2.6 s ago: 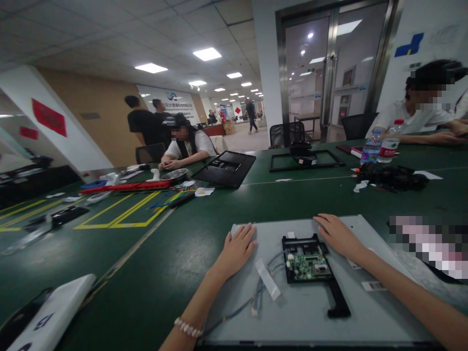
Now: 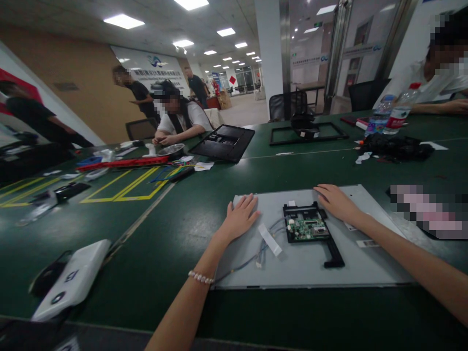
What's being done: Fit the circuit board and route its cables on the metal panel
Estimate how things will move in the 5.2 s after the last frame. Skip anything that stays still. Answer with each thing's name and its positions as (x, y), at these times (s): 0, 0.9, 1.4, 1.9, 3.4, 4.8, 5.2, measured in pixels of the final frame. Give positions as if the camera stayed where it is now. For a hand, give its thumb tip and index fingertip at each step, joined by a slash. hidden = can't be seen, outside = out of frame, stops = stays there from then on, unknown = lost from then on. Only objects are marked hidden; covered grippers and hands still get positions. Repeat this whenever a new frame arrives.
grey metal display panel: (315, 235) (315, 235) (315, 235) (315, 235) (296, 233) (263, 236) (250, 234)
left hand: (258, 212)/(258, 198) (259, 213)/(258, 199) (259, 212)/(258, 198) (260, 212)/(259, 199) (257, 207)/(256, 191) (286, 235)/(288, 221) (286, 234)/(284, 222)
right hand: (320, 196)/(313, 189) (320, 196)/(314, 189) (344, 205)/(341, 190) unknown

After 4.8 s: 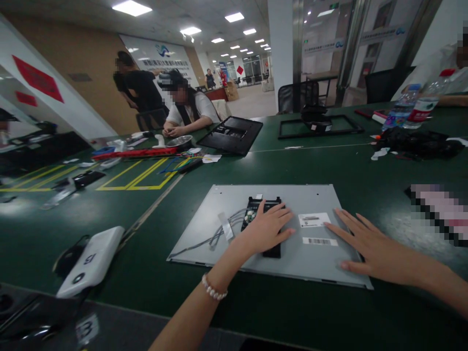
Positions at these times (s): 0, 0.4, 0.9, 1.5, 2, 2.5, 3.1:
grey metal display panel: (271, 230) (258, 228) (238, 223) (215, 217) stops
green circuit board in black bracket: (257, 214) (257, 214) (257, 214) (257, 214) (208, 209) (204, 193) (199, 190)
left hand: (294, 230)/(296, 217) (294, 229)/(292, 217) (285, 220)/(279, 205) (260, 207)/(254, 202) (225, 205)/(214, 200) (218, 188)/(211, 189) (218, 177)/(214, 182)
right hand: (343, 265)/(329, 225) (322, 256)/(312, 223) (292, 251)/(287, 221) (256, 239)/(259, 212) (258, 234)/(258, 213) unknown

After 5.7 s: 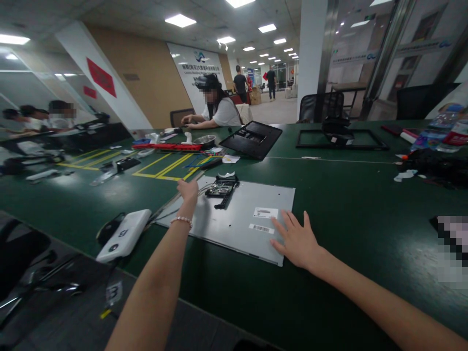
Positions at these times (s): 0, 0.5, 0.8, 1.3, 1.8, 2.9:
grey metal display panel: (234, 215) (236, 217) (241, 218) (254, 225) (271, 228) (296, 232)
right hand: (269, 240)/(272, 219) (277, 236)/(276, 217) (283, 229)/(284, 210) (331, 213)/(314, 203) (365, 213)/(345, 202) unknown

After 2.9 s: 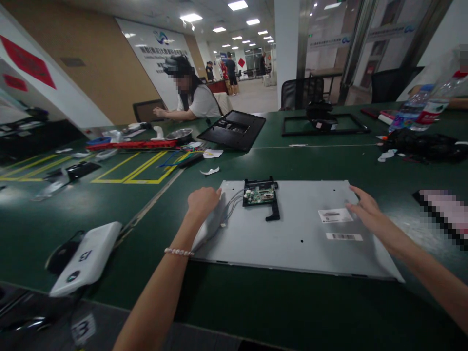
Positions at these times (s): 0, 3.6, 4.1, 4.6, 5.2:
grey metal display panel: (290, 223) (314, 231) (316, 233) (329, 237) (329, 235)
green circuit board in black bracket: (260, 195) (260, 195) (260, 195) (260, 195) (291, 201)
left hand: (221, 191)/(211, 199) (244, 192)/(231, 204) (245, 192)/(232, 206) (253, 194)/(239, 208) (281, 221)/(276, 178)

